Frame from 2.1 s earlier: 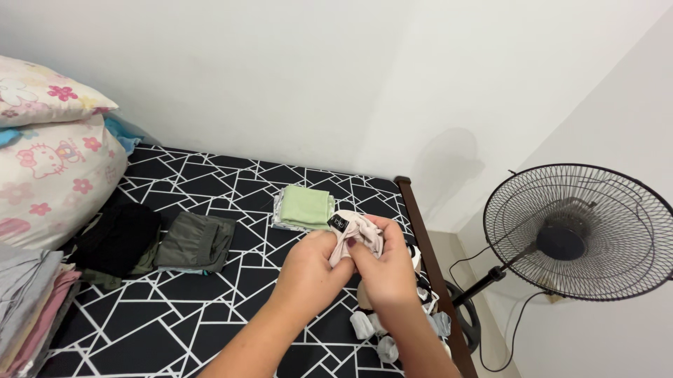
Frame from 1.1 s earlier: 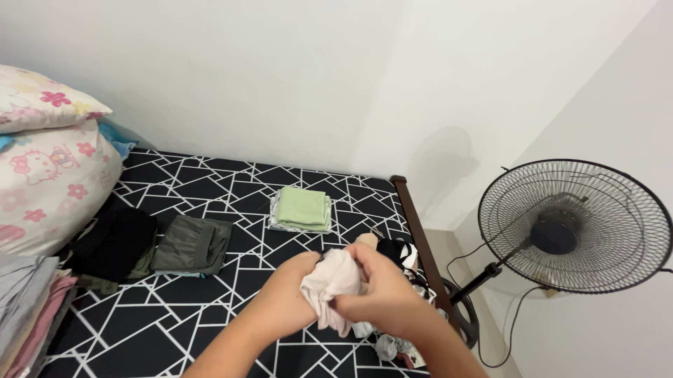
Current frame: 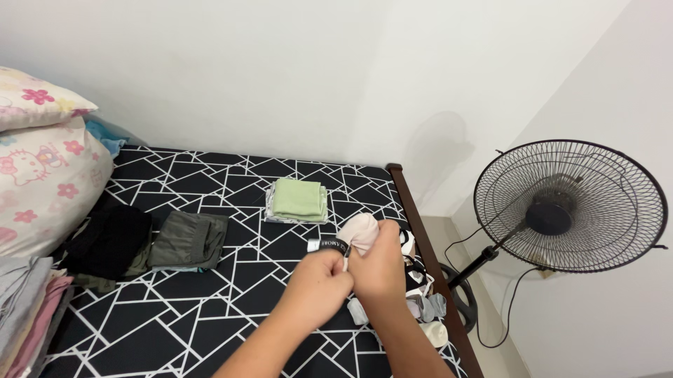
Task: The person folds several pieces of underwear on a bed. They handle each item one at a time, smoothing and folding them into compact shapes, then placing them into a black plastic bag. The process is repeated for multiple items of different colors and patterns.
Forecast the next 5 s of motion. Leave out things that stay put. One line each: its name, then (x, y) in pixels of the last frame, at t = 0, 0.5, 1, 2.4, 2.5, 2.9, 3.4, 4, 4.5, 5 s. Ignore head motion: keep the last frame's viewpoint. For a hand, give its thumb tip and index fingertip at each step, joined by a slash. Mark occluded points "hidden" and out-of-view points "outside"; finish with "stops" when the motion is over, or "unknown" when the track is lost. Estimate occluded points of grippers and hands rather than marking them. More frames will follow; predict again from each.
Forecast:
pale pink sock bundle with black band: (355, 233) (337, 267) (354, 299) (392, 259) stops
left hand: (342, 282)/(334, 288) (335, 271)/(330, 246) (365, 292)/(365, 283) (340, 263)/(332, 262) (352, 256)/(346, 252) (372, 286)/(377, 287) outside outside outside outside
right hand: (348, 241)/(375, 230) (348, 281)/(354, 258) (366, 292)/(364, 293) (385, 290)/(392, 272) (389, 295)/(394, 283) outside outside outside outside outside

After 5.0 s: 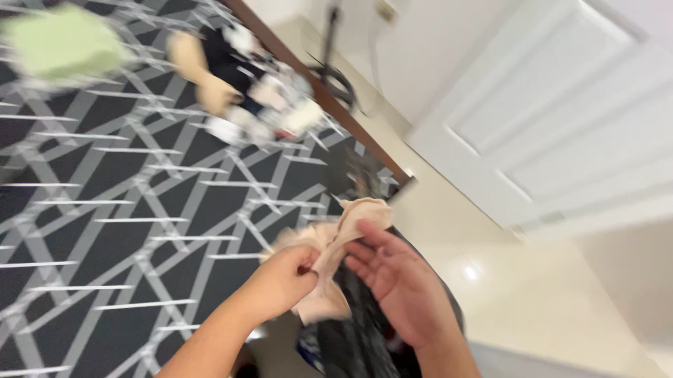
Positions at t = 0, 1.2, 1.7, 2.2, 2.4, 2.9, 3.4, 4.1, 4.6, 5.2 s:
peach underwear: (328, 257) (154, 187) (133, 119) (99, 185) (79, 173) (143, 141) outside (135, 113) (183, 141) (146, 124)
left hand: (314, 280)/(322, 270) (97, 88)/(71, 105) (43, 68)/(61, 68) outside outside outside outside outside outside outside
right hand: (384, 252)/(359, 230) (160, 104)/(176, 105) (135, 80)/(125, 81) (98, 97)/(70, 84) (97, 85)/(78, 92) (160, 152)/(151, 141) (215, 107)/(200, 93) (262, 46)/(247, 18) (291, 49)/(295, 48) (292, 56)/(292, 57)

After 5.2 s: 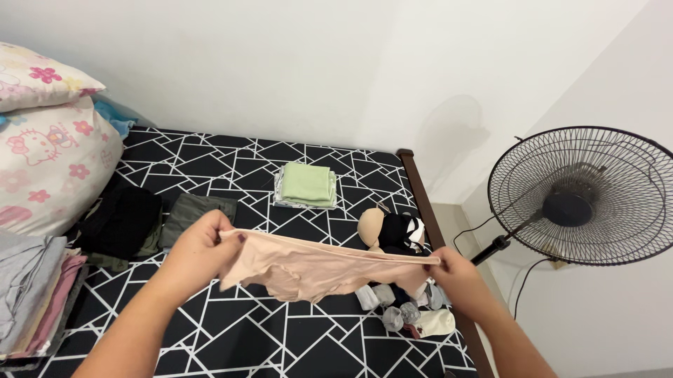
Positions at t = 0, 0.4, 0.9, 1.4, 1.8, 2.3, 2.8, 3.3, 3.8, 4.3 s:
peach underwear: (326, 268) (346, 275) (349, 304) (334, 287) (321, 300) (342, 289) (306, 293) (308, 301) (300, 304) (304, 297)
left hand: (241, 239)/(233, 242) (258, 238)/(264, 225) (288, 290)/(296, 292) (295, 281)/(312, 283) (319, 282)/(314, 285) (326, 284)/(327, 291) (315, 265)/(336, 260) (313, 277)/(333, 267) (305, 267)/(329, 266) (298, 262)/(319, 267)
right hand: (428, 267)/(428, 265) (450, 234)/(444, 232) (425, 227)/(423, 224) (409, 227)/(398, 227) (401, 233)/(393, 231) (384, 248)/(379, 245) (354, 266)/(344, 245) (362, 250)/(361, 241) (350, 251)/(353, 247) (372, 241)/(365, 228)

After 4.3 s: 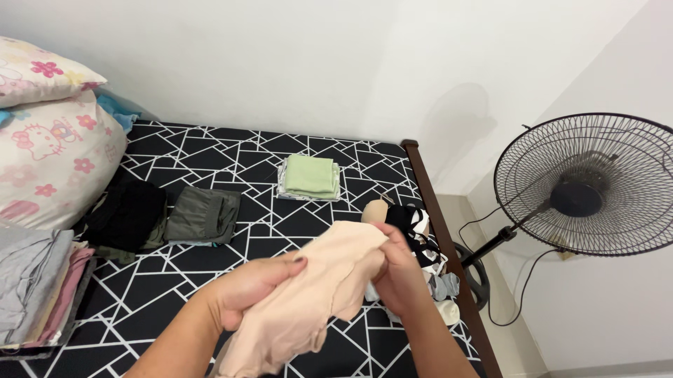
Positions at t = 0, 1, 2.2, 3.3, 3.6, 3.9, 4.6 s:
peach underwear: (310, 294) (300, 292) (298, 309) (310, 305) (311, 311) (318, 312) (311, 310)
left hand: (304, 259)/(325, 263) (251, 245)/(264, 245) (256, 291)/(262, 291) (287, 306)/(286, 305) (288, 322)/(293, 323) (290, 329)/(308, 315) (286, 296)/(286, 302)
right hand: (379, 237)/(372, 224) (362, 269)/(354, 254) (364, 274)/(364, 274) (334, 295)/(330, 279) (338, 299)/(331, 282) (339, 312)/(326, 299) (320, 305)/(321, 298)

